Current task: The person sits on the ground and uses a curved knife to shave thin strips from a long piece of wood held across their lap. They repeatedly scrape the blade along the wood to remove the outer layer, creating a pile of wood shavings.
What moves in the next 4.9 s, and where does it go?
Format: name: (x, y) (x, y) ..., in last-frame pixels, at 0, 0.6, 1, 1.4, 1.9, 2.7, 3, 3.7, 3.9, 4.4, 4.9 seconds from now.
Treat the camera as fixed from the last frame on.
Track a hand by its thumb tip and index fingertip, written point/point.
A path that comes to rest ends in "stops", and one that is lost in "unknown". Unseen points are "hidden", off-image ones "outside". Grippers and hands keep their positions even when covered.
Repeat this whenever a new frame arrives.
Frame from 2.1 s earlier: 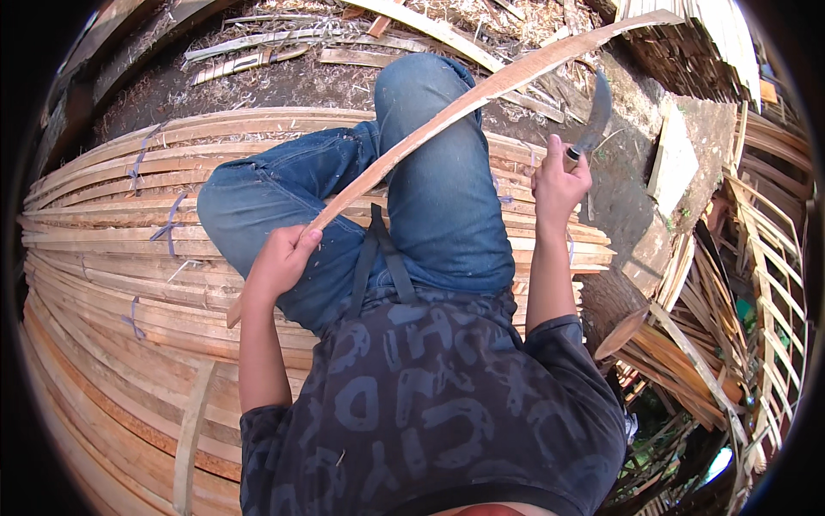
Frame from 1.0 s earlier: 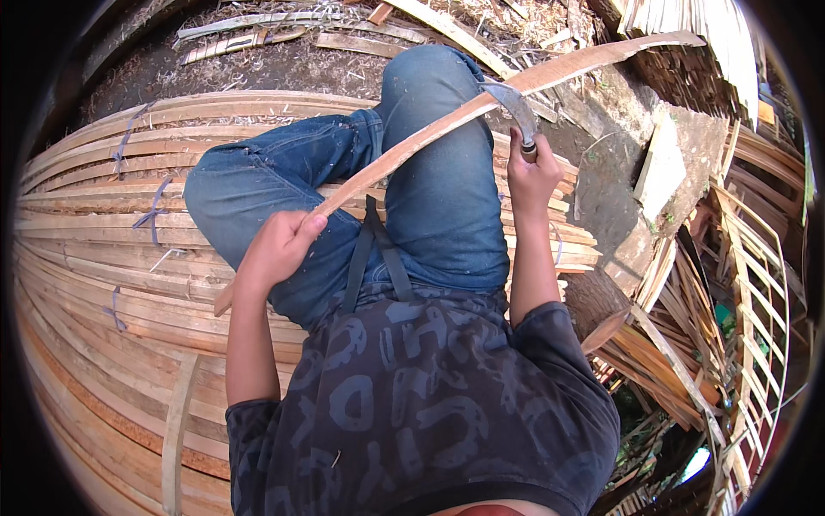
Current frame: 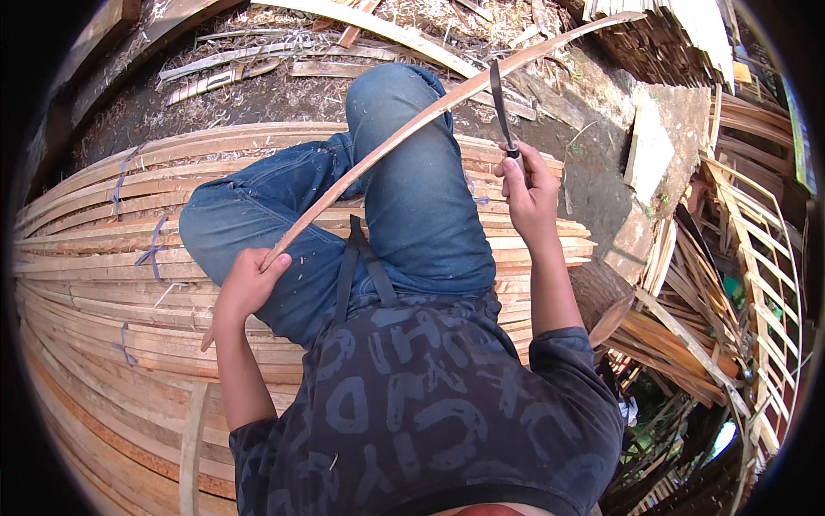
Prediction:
long shaped wooden strip: (406, 130) (391, 149) (388, 159) (387, 165) (384, 163) (390, 135) (391, 122) (378, 123) (368, 125) (371, 122) (367, 112)
curved knife: (503, 123) (503, 130) (480, 148) (453, 170) (454, 159) (468, 131) (445, 100) (432, 115) (425, 104) (520, 100) (429, 91)
left hand: (287, 254)/(265, 276) (253, 275)/(236, 292) (250, 279)/(231, 290) (262, 294)/(237, 305) (284, 296)/(260, 311) (303, 293)/(286, 307) (321, 292)/(310, 305) (316, 299)/(307, 310) (318, 297)/(310, 307) (318, 295)/(307, 305) (322, 289)/(314, 300)
right hand: (510, 159)/(503, 147) (520, 149)/(495, 160) (486, 179)/(473, 187) (461, 201)/(472, 186) (456, 173)/(487, 180) (466, 148)/(493, 163) (451, 110)/(489, 124) (435, 128)/(471, 148) (426, 116)/(471, 123) (517, 109)/(537, 138) (457, 109)/(464, 107)

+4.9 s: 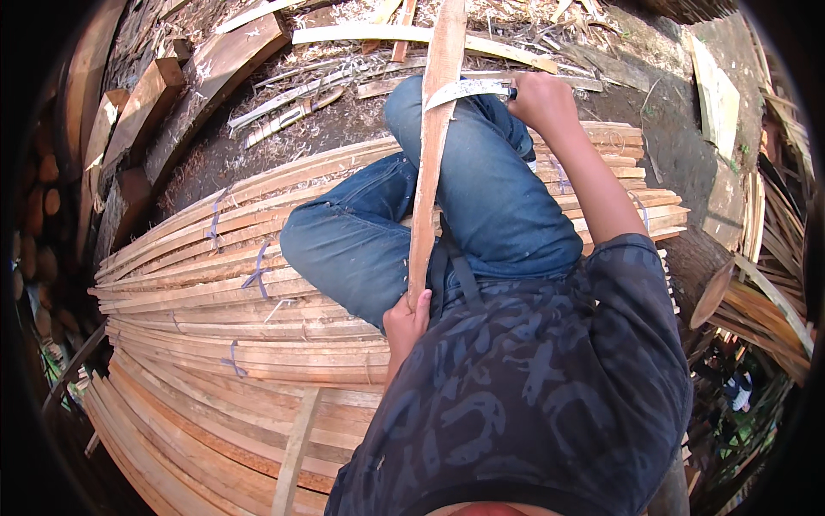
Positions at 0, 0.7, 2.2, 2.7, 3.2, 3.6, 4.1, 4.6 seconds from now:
curved knife: (486, 86) (485, 103) (468, 69) (518, 83) (473, 66) (468, 66) (565, 38) (472, 85)
left hand: (426, 289)/(420, 301) (420, 295)/(416, 314) (424, 284)/(423, 305) (425, 292)/(420, 309) (428, 285)/(424, 292) (429, 280)/(425, 286) (428, 285)/(425, 296) (413, 302)/(414, 323)
right hand: (517, 98)/(523, 93) (506, 116)/(522, 120) (500, 75)/(509, 73) (536, 105)/(547, 105) (505, 70)/(512, 66) (504, 79)/(512, 76) (578, 61)/(588, 63) (493, 96)/(507, 93)

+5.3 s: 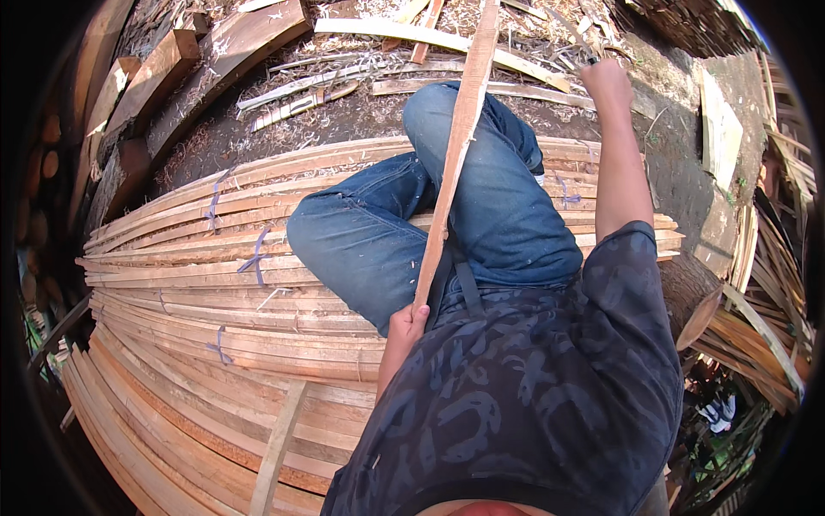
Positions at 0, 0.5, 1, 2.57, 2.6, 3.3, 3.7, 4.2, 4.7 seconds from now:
long shaped wooden strip: (460, 135) (465, 147) (463, 134) (468, 130) (468, 132) (476, 122) (460, 109) (464, 107) (471, 102)
curved knife: (580, 41) (511, 116) (513, 84) (540, 100) (526, 105) (520, 93) (504, 71) (514, 64) (590, 22)
left hand: (427, 304)/(424, 319) (429, 308)/(426, 317) (432, 296)/(427, 308) (436, 297)/(430, 302) (436, 297)/(430, 302) (440, 292)/(435, 292) (441, 281)/(437, 286) stops
right hand: (592, 69)/(600, 75) (539, 126)/(547, 126) (539, 90)/(541, 87) (566, 112)/(574, 113) (550, 117)/(558, 116) (546, 109)/(553, 106) (527, 91)/(536, 87) (539, 80)/(548, 78) (596, 46)/(609, 60)

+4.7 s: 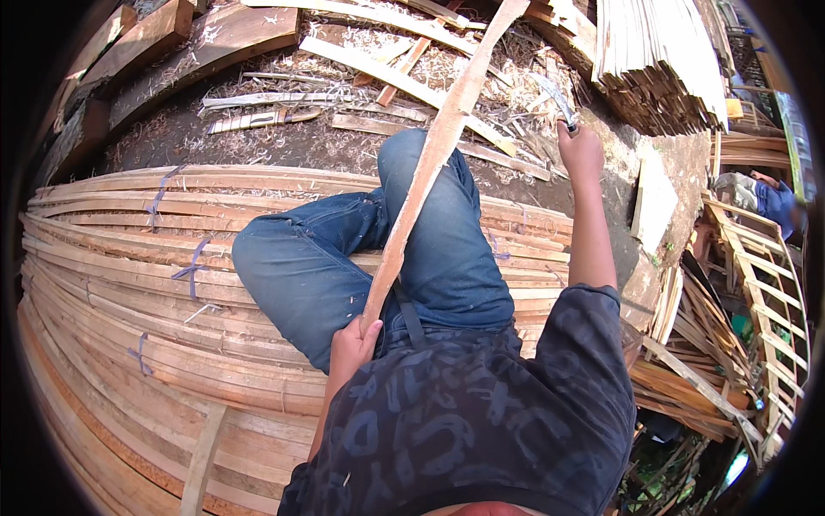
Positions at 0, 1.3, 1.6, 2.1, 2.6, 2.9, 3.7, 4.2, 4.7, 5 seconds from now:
long shaped wooden strip: (436, 155) (429, 190) (423, 195) (410, 204) (407, 210) (421, 208) (434, 215) (432, 213) (442, 214) (447, 217)
curved knife: (561, 102) (483, 182) (485, 182) (503, 219) (639, 197) (498, 198) (498, 206) (617, 184) (527, 196) (497, 213)
left hand: (379, 320)/(370, 325) (336, 339)/(325, 345) (305, 328)/(303, 349) (288, 328)/(280, 353) (285, 331)/(280, 357) (289, 327)/(282, 351) (289, 327)/(279, 351) (286, 321)/(280, 348) (296, 318)/(286, 348) (310, 324)/(303, 349)
right hand: (560, 124)/(568, 137) (491, 209)/(500, 227) (494, 197)/(502, 221) (515, 246)/(523, 264) (634, 196)/(621, 206) (517, 228)/(519, 249) (508, 237)/(517, 257) (616, 206)/(601, 208) (521, 236)/(527, 214) (518, 252)/(513, 230)

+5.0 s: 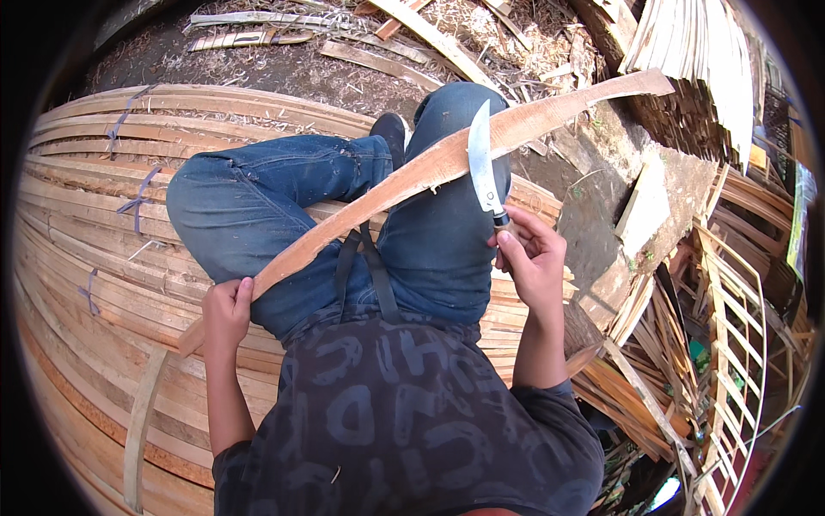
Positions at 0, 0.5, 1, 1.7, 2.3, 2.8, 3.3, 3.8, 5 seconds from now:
long shaped wooden strip: (424, 172) (438, 172) (439, 165) (413, 153) (432, 204) (445, 199) (427, 150) (428, 151) (440, 145)
curved knife: (485, 182) (508, 175) (515, 155) (503, 163) (493, 198) (541, 177) (490, 154) (634, 141) (527, 109)
left hand: (247, 275)/(239, 301) (288, 300)/(267, 319) (293, 295)/(270, 314) (268, 288)/(260, 321) (281, 308)/(294, 330) (292, 309)/(309, 330) (310, 311)/(300, 341) (306, 326)/(295, 342) (315, 311)/(304, 343)
right hand: (499, 235)/(500, 207) (515, 213)/(526, 200) (523, 181)/(538, 194) (511, 193)/(525, 209) (499, 224)/(517, 238) (540, 198)/(554, 219) (494, 177)/(523, 198) (630, 157)/(615, 184) (524, 124)/(549, 147)

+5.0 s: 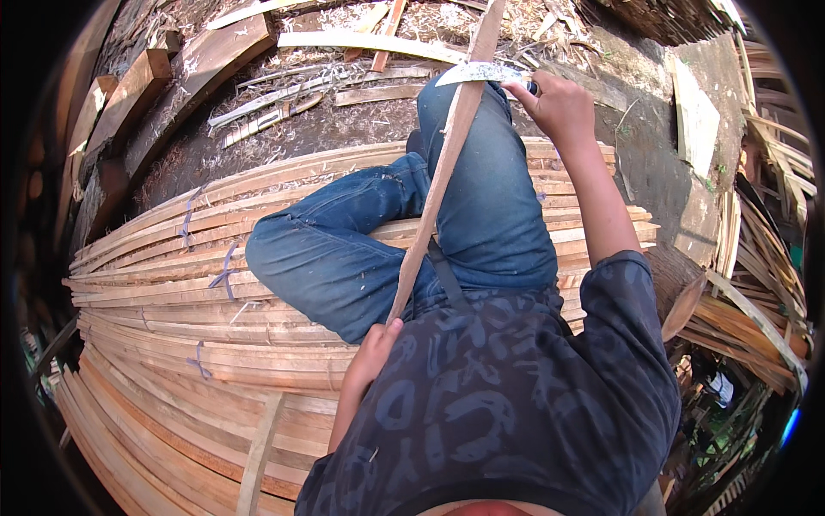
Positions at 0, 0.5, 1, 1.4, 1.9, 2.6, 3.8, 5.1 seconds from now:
curved knife: (503, 74) (520, 50) (502, 37) (490, 119) (518, 74) (566, 30) (648, 46) (531, 79)
left hand: (396, 317)/(395, 349) (393, 313)/(390, 346) (401, 317)/(393, 349) (396, 319)/(384, 347) (404, 317)/(393, 343) (403, 323)/(391, 349) (399, 323)/(390, 348) (406, 309)/(392, 327)
right hand: (504, 88)/(543, 97) (522, 63)/(552, 84) (506, 53)/(545, 68) (498, 136)/(548, 145) (525, 88)/(568, 98) (571, 48)/(605, 75) (651, 62)/(661, 102) (540, 93)/(582, 111)

